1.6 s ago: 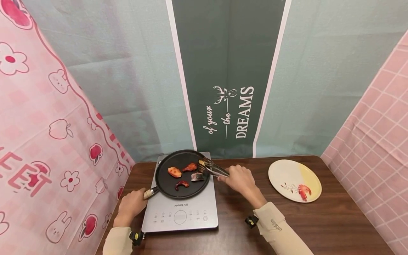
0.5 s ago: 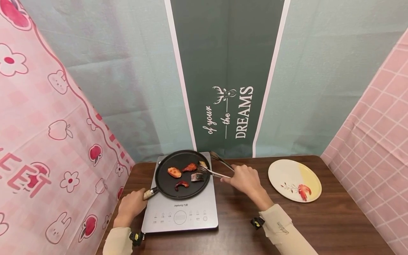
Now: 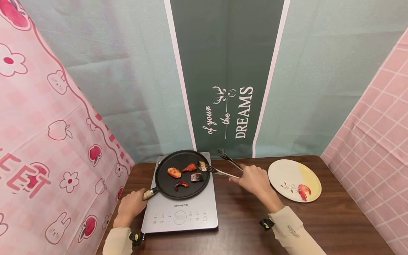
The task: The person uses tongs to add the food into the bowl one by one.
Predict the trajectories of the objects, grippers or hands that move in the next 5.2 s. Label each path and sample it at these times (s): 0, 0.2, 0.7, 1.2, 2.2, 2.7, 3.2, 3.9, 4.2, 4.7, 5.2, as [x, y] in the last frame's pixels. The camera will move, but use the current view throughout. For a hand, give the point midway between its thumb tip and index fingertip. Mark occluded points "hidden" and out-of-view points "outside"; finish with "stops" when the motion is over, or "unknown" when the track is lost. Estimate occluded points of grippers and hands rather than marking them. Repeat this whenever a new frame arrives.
metal tongs: [229, 168] [233, 168] [242, 167] [251, 167] [271, 173] [282, 176] [291, 179] [303, 182] [307, 185] [313, 190] [318, 195]
right hand: [239, 175] [243, 176] [255, 179] [264, 180] [283, 182] [294, 184] [303, 188] [318, 193] [321, 195] [328, 201] [338, 212]

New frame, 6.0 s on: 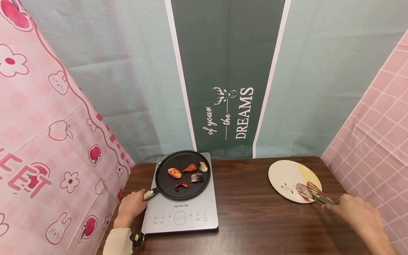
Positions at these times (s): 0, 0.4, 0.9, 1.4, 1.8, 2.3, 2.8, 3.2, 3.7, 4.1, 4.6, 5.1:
metal tongs: [319, 196] [316, 195] [315, 194] [313, 191] [312, 189] [310, 184] [305, 178] [300, 174] [297, 171] [292, 169] [286, 166] [279, 163]
red shrimp: [307, 191] [305, 190] [303, 188] [301, 186] [299, 183] [297, 177] [291, 172] [288, 168] [283, 165] [279, 163] [273, 161] [266, 158]
right hand: [337, 212] [334, 210] [330, 205] [327, 202] [326, 199] [324, 197] [318, 190] [314, 186] [311, 181] [305, 178] [300, 178] [290, 174]

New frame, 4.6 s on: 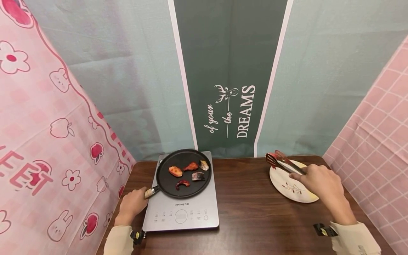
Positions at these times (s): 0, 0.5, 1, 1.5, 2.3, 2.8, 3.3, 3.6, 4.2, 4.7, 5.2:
metal tongs: [288, 165] [280, 162] [273, 159] [266, 157] [256, 155] [251, 154] [244, 153] [239, 153] [231, 152] [223, 152] [217, 152]
red shrimp: [275, 159] [268, 157] [261, 154] [254, 152] [243, 150] [239, 150] [232, 148] [227, 148] [219, 148] [211, 148] [207, 150]
right hand: [302, 177] [292, 173] [285, 171] [278, 169] [270, 168] [264, 167] [256, 166] [250, 164] [242, 163] [235, 164] [230, 163]

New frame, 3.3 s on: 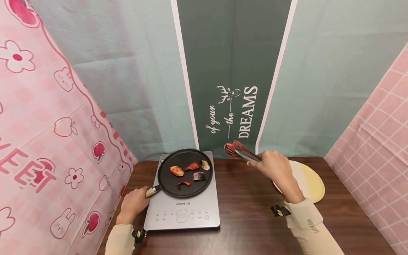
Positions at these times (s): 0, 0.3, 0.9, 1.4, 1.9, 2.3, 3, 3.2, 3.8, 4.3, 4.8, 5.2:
metal tongs: [245, 154] [240, 153] [232, 152] [225, 152] [219, 152] [216, 153] [210, 154] [207, 155] [199, 155] [197, 156] stops
red shrimp: [233, 149] [228, 149] [220, 148] [213, 148] [208, 150] [205, 150] [199, 152] [197, 152] [191, 153] [188, 155] stops
right hand: [257, 166] [252, 164] [243, 163] [237, 164] [231, 164] [229, 164] [222, 164] [219, 164] [211, 165] [208, 166] stops

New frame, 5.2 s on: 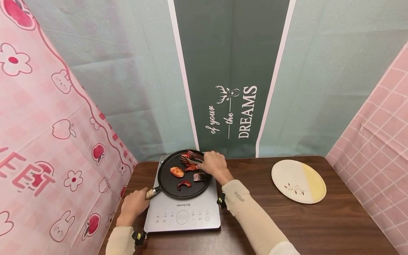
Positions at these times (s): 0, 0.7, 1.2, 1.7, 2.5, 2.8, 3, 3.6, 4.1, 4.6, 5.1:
metal tongs: [194, 159] [195, 160] [195, 160] [195, 160] [203, 158] [206, 158] [209, 159] [218, 159] [227, 159] [237, 161] [246, 162]
right hand: [205, 166] [205, 166] [205, 168] [205, 169] [215, 170] [219, 169] [222, 169] [232, 169] [240, 169] [251, 171] [259, 171]

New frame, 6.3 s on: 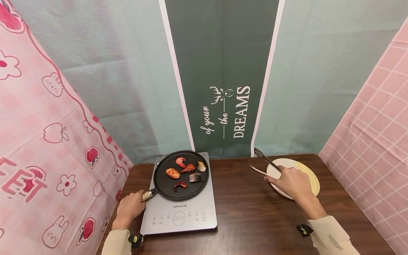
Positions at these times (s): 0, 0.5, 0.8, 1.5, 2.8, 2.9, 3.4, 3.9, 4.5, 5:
metal tongs: [265, 166] [273, 169] [277, 170] [287, 177] [297, 184] stops
right hand: [278, 177] [286, 179] [290, 180] [301, 186] [314, 196] [314, 197] [314, 199] [316, 202] stops

